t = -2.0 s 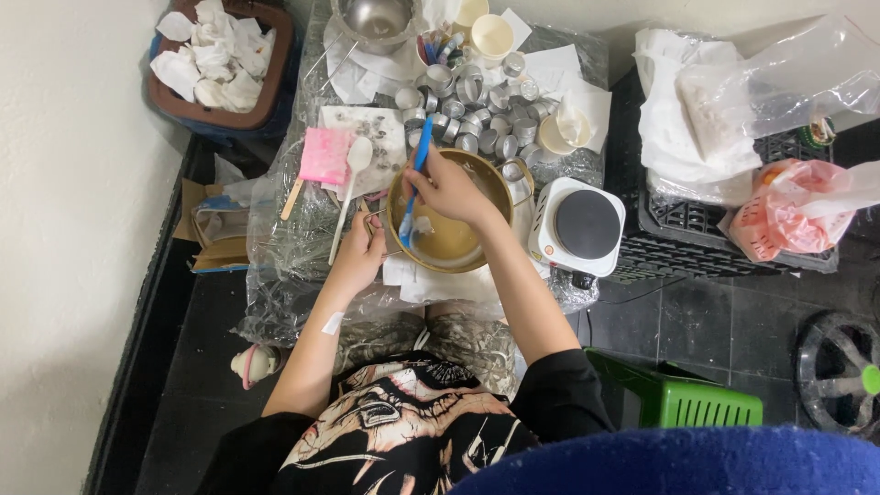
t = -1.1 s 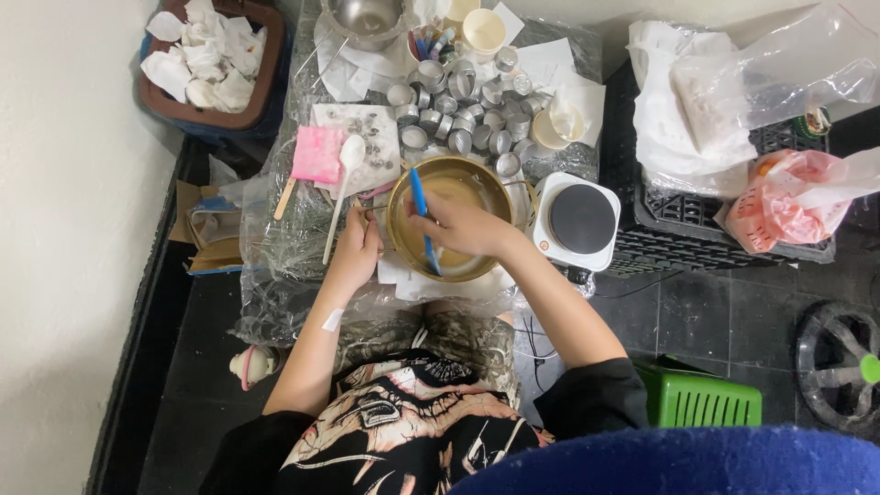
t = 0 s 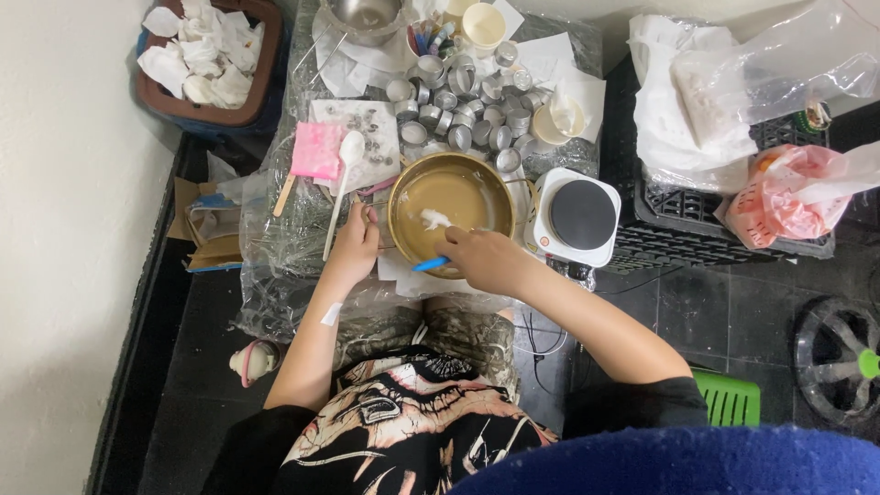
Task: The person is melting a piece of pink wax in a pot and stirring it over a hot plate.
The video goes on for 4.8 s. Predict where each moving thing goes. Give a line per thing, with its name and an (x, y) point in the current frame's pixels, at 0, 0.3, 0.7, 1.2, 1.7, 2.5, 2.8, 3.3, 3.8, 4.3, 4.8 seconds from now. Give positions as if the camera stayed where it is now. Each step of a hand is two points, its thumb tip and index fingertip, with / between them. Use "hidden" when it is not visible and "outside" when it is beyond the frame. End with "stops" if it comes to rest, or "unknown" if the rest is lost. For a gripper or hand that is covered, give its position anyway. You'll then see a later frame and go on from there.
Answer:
blue spatula: (443, 260) (481, 238) (535, 206) (490, 231) (526, 231) (501, 228) (514, 205) (494, 198) (536, 195) (523, 180) (497, 167)
left hand: (373, 223)/(373, 218) (370, 227)/(369, 223) (375, 233)/(372, 235) (432, 282)/(417, 290) (428, 272)/(425, 282) (386, 247)/(389, 257) (416, 278)/(413, 295) (491, 288)/(490, 298) (386, 148)/(384, 136) (378, 168)/(377, 165) (375, 170)/(376, 166)
right hand: (451, 269)/(444, 256) (477, 248)/(473, 238) (530, 203)/(531, 197) (487, 231)/(488, 229) (524, 228)/(527, 225) (498, 222)/(505, 219) (513, 194)/(518, 197) (487, 194)/(496, 191) (542, 175)/(539, 181) (511, 175)/(533, 170) (488, 161)/(513, 150)

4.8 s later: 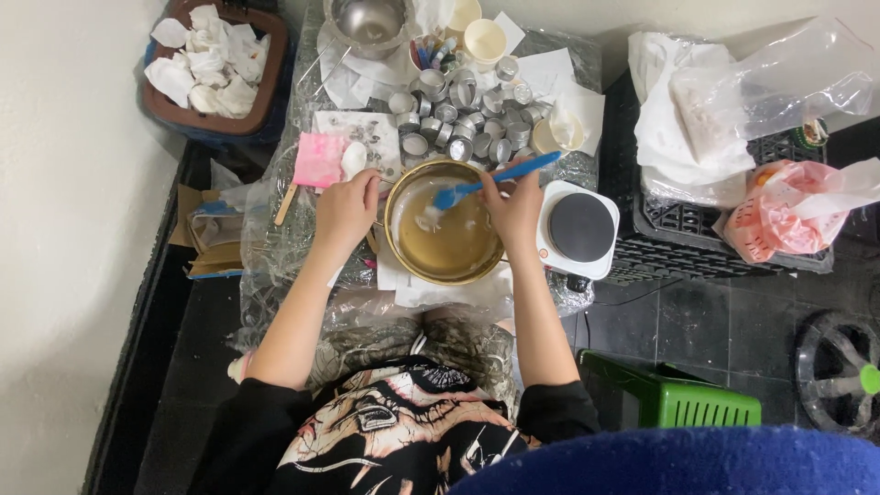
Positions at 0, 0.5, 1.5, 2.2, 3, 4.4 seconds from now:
blue spatula: (495, 179) (515, 185) (473, 158) (441, 183) (442, 176) (492, 230)
right hand: (486, 173)/(510, 163) (502, 175)/(518, 177) (461, 151)/(473, 148) (433, 181)/(443, 173) (430, 176)/(441, 173) (485, 230)/(483, 233)

